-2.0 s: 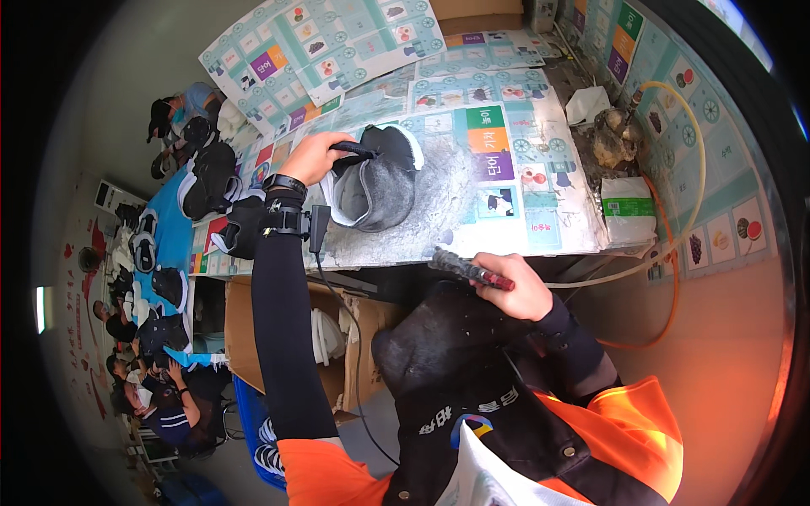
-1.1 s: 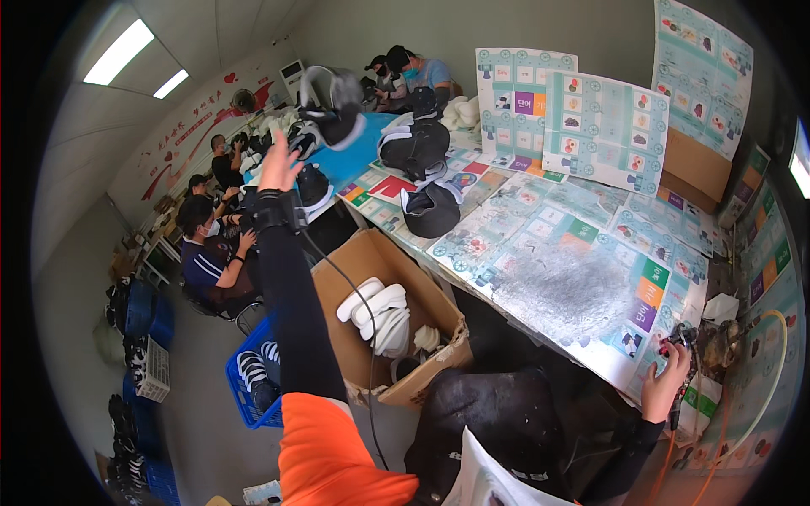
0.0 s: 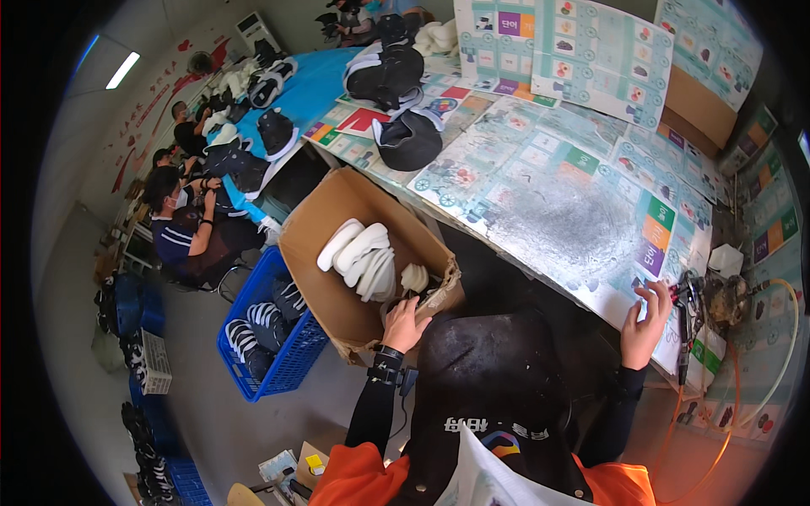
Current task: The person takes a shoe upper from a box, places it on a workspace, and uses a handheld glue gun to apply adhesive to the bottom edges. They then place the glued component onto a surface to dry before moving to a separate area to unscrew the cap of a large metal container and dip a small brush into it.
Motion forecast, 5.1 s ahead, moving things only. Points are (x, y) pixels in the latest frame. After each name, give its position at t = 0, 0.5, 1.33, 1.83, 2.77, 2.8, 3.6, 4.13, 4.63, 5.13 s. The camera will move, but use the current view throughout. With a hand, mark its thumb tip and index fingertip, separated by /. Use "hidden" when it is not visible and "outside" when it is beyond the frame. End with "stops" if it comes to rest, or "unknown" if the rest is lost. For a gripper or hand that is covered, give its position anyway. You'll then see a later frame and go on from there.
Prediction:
glue pot lid with dip tube and hose: (732, 293) (732, 293) (732, 293) (732, 293) (733, 253) (732, 258) (702, 272) (701, 275) (700, 246) (695, 245)
wooden chair with checkered cushion: hidden hidden hidden (492, 462) (477, 451) (477, 451) (455, 454) (428, 453) (438, 457) (434, 455)
left hand: (429, 318)/(418, 298) (422, 320)/(418, 310) (409, 336)/(406, 318) (599, 270)/(605, 264) (740, 248)/(738, 254) (739, 251)/(736, 258) (700, 258)/(704, 269) (694, 268)/(686, 268) (689, 247)/(683, 244) (686, 239)/(687, 225)
right hand: (642, 307)/(643, 294) (600, 343)/(597, 334) (525, 425)/(526, 425) (484, 503)/(476, 504) (357, 459)/(352, 456) (361, 462)/(355, 459) outside outside (323, 483)/(320, 484) (361, 474)/(358, 474)

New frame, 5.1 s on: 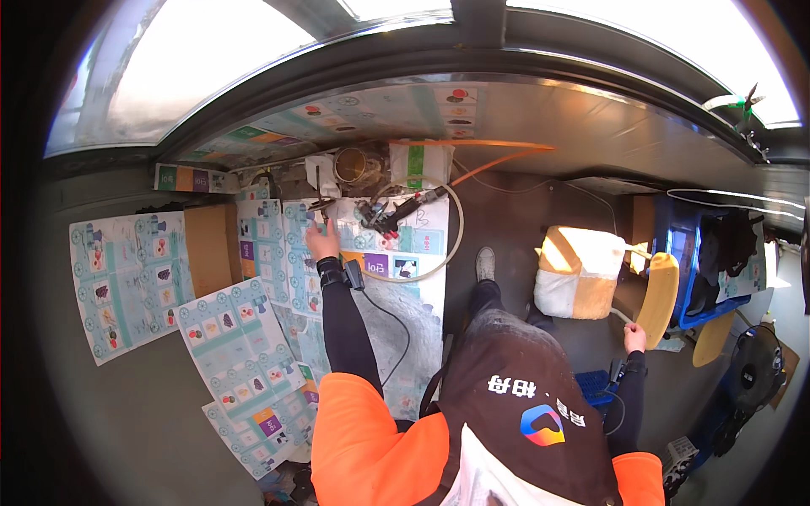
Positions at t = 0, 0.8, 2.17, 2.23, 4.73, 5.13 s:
wooden chair with checkered cushion: (586, 275) (631, 301) stops
large yellow metal can: hidden hidden (566, 264) (585, 272) (618, 298) (618, 298)
small white screw cap: hidden hidden (521, 232) (552, 241) (663, 340) (663, 340)
left hand: (325, 221)/(312, 221) (419, 205)/(408, 209) (547, 256)/(535, 267) (569, 266)/(562, 277) unknown
right hand: (624, 326)/(625, 325) (600, 376)/(601, 373) (622, 327)/(621, 325) (625, 326)/(625, 324) (657, 323)/(654, 326) (657, 332)/(652, 335)

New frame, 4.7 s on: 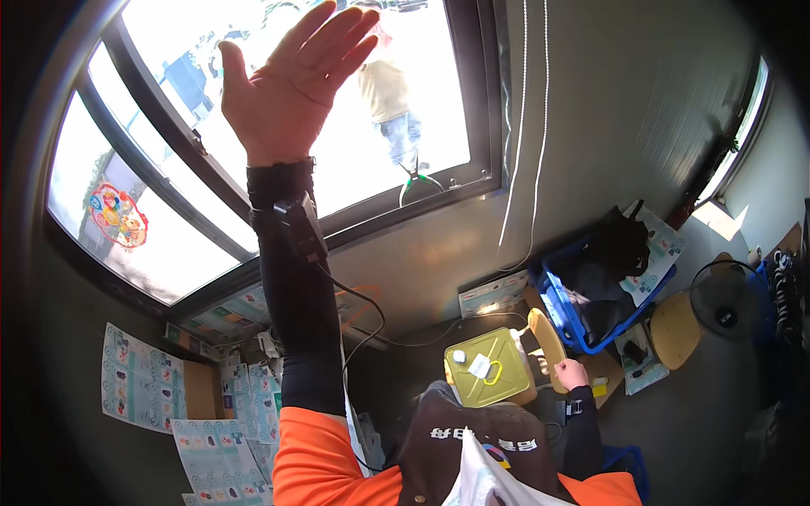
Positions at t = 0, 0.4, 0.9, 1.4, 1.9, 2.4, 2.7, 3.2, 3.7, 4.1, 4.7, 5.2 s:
small white screw cap: (458, 357) (458, 357) (460, 344) (452, 346) hidden hidden hidden hidden (330, 418) hidden hidden hidden
left hand: (228, 37)/(311, 16) (288, 134)/(399, 201) (459, 362)/(461, 347) (450, 355)/(452, 349) (461, 349)/(456, 345) (469, 349)/(463, 343) (460, 338)/(453, 332) (459, 358)/(448, 356) (332, 410)/(329, 421) (429, 380)/(419, 378) (504, 362)/(503, 346) (509, 364)/(514, 344)
right hand: (556, 364)/(559, 369) (557, 370)/(560, 376) (559, 390)/(559, 397) (551, 399)/(551, 404) (564, 413)/(563, 417) (565, 438)/(556, 444) (677, 503)/outside (635, 428)/(633, 427) (640, 403)/(637, 403) (627, 409)/(620, 414) unknown

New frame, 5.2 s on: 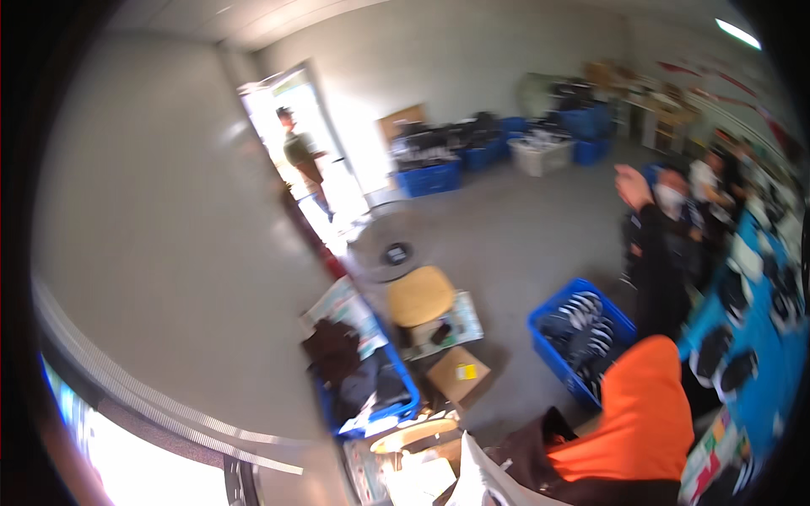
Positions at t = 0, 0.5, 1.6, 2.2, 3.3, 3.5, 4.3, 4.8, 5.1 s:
large yellow metal can: (418, 481) (418, 481) (418, 481) (418, 481) (438, 491) (436, 496) outside outside outside
left hand: (424, 477)/(404, 473) (434, 503)/(407, 499) (463, 491)/(431, 467) (363, 485)/(340, 419) (449, 495)/(435, 499) (447, 485)/(437, 491) outside unknown
right hand: (616, 177)/(610, 168) (493, 378)/(486, 379) (489, 414)/(485, 415) (488, 379)/(441, 327) (512, 407)/(504, 403) (504, 426)/(499, 424) (419, 505)/(425, 504) outside outside

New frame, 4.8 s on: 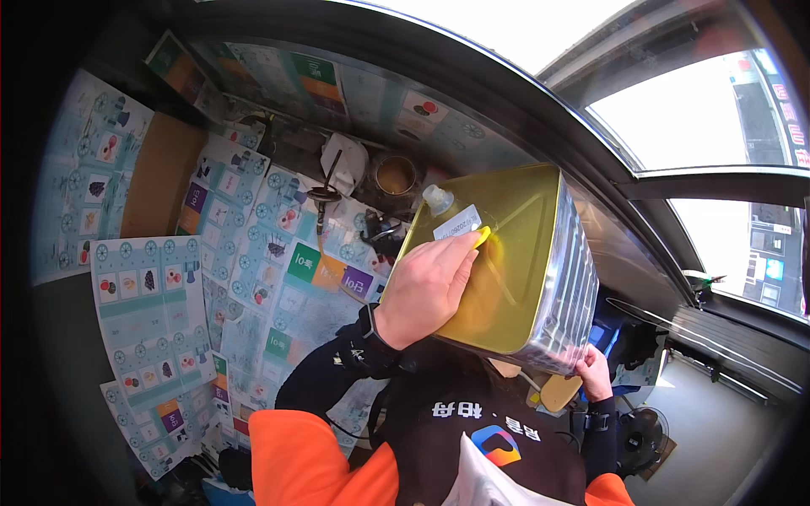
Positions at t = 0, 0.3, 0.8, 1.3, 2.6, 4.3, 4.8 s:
large yellow metal can: (500, 266) (482, 243) (472, 236) (473, 229) (451, 219) (459, 219) (460, 225)
left hand: (472, 258)/(477, 238) (421, 227)/(427, 210) (400, 220)/(405, 202) (396, 217)/(405, 202) (385, 218)/(393, 202) (386, 214)/(391, 196) (389, 219)/(398, 202)
right hand: (577, 362)/(571, 353) (579, 365)/(585, 359) (582, 379)/(598, 377) (588, 376)/(609, 376) (571, 378)/(612, 375) (592, 374)/(619, 361) (578, 372)/(612, 371)

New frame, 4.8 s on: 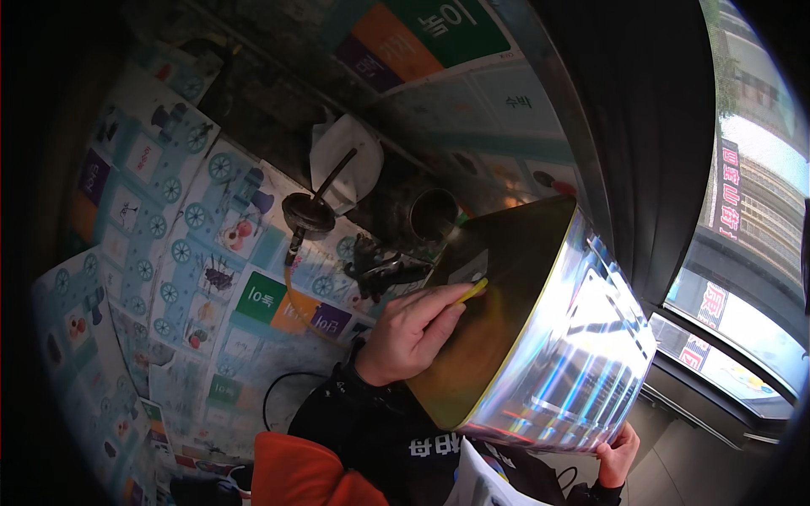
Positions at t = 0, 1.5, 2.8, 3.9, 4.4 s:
large yellow metal can: (532, 325) (530, 359) (464, 359) (478, 378) (478, 378)
left hand: (454, 309)/(469, 286) (567, 402)/(581, 387) (468, 345)/(462, 342) (489, 367)/(483, 364) (470, 395)/(460, 393)
right hand: (601, 444)/(603, 430) (538, 382)/(520, 383) (415, 424)/(408, 423) (435, 429)/(431, 426) (425, 434)/(420, 432)

